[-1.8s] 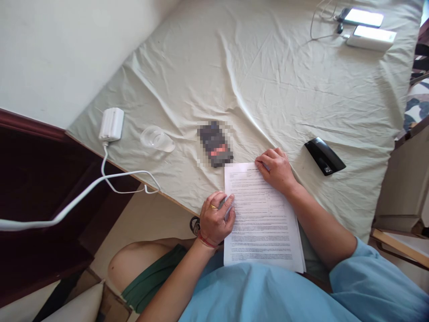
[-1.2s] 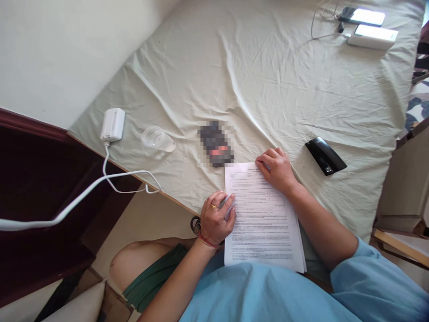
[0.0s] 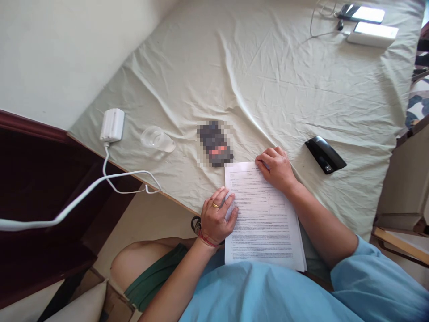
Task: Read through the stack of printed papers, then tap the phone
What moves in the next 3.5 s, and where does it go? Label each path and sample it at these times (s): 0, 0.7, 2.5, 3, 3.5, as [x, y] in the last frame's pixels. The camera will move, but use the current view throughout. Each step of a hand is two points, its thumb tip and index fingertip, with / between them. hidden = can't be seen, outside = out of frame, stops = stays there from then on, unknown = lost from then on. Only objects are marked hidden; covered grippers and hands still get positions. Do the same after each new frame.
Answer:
right hand: [257, 160]/[255, 163] [260, 158]/[257, 162] [305, 159]/[279, 177] [263, 196]/[262, 182] [289, 158]/[293, 163]

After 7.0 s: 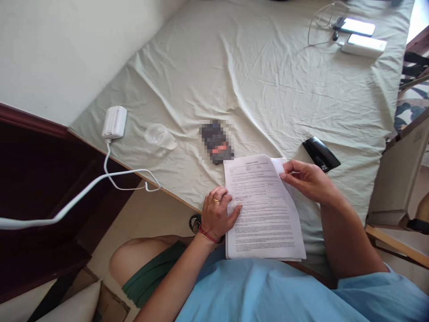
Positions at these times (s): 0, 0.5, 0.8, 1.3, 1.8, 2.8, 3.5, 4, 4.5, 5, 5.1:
right hand: [278, 177]/[282, 179] [273, 253]/[272, 251] [271, 249]/[272, 248] [291, 157]/[290, 146] [280, 162]/[274, 157] [251, 159]/[251, 162] [249, 161]/[246, 164] [252, 164]/[247, 165] [253, 165]/[247, 163] [248, 175]/[242, 173] [247, 176]/[241, 170]

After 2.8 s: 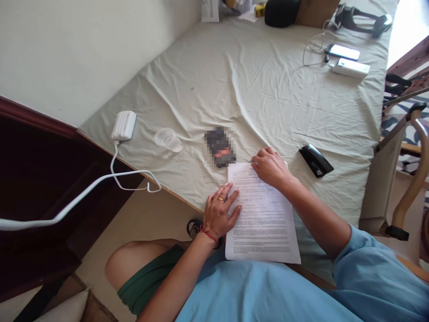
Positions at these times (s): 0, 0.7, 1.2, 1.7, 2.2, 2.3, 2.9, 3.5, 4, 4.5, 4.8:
stack of printed papers: [261, 212] [261, 213] [261, 211] [260, 211] [260, 210] [260, 210] [262, 211] [260, 216] [261, 220] [255, 219] [257, 209]
left hand: [239, 205]/[239, 192] [237, 202]/[238, 190] [221, 213]/[222, 217] [234, 229]/[229, 248] [233, 227]/[233, 244] [233, 227]/[232, 244] [234, 229]/[234, 244] [232, 229]/[236, 234] [240, 236]/[250, 242] [227, 201]/[228, 194] [234, 186]/[240, 187]
right hand: [252, 163]/[252, 166] [250, 164]/[247, 168] [252, 168]/[248, 169] [254, 169]/[248, 166] [248, 178]/[242, 176] [248, 179]/[242, 173] [251, 181]/[246, 174] [255, 172]/[252, 168] [254, 169]/[253, 173] [248, 166]/[247, 174] [265, 163]/[269, 150]

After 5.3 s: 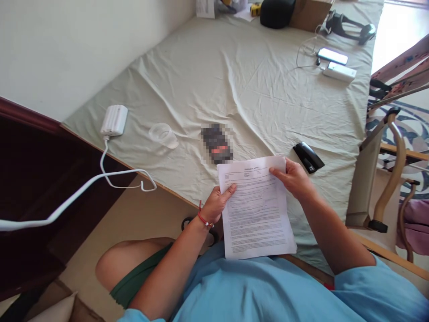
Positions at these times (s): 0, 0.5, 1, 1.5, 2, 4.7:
stack of printed papers: [256, 207] [258, 208] [259, 210] [259, 211] [261, 217] [265, 203]
smartphone with red button on screen: [217, 144] [217, 144] [217, 144] [217, 144] [217, 144] [208, 154]
black stapler: [308, 157] [308, 157] [308, 157] [308, 157] [308, 157] [243, 145]
left hand: [239, 185]/[242, 185] [239, 186]/[242, 185] [240, 186]/[243, 188] [236, 188]/[240, 188] [242, 189]/[244, 193] [247, 178]/[241, 179]
right hand: [270, 166]/[269, 160] [236, 169]/[229, 167] [226, 168]/[227, 172] [228, 163]/[230, 168] [220, 135]/[223, 138] [231, 134]/[236, 128]

